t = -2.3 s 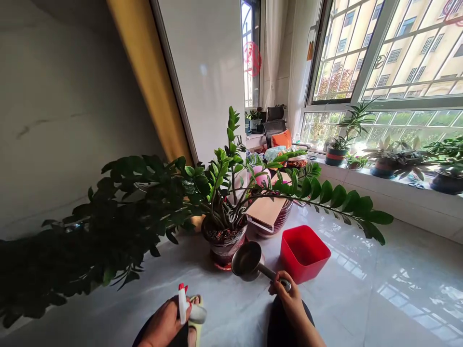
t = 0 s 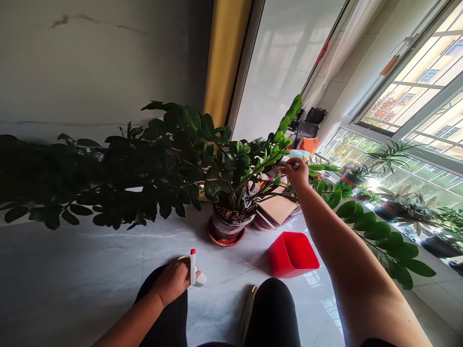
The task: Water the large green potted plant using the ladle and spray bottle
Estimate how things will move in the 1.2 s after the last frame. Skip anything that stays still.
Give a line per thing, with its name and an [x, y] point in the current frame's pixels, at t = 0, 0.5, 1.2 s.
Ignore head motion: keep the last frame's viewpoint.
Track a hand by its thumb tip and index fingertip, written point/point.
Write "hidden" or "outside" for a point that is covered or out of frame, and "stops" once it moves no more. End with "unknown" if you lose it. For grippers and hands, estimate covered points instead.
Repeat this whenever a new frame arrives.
right hand: [286, 166]/[288, 163] [280, 167]/[280, 164] [272, 168]/[271, 165]

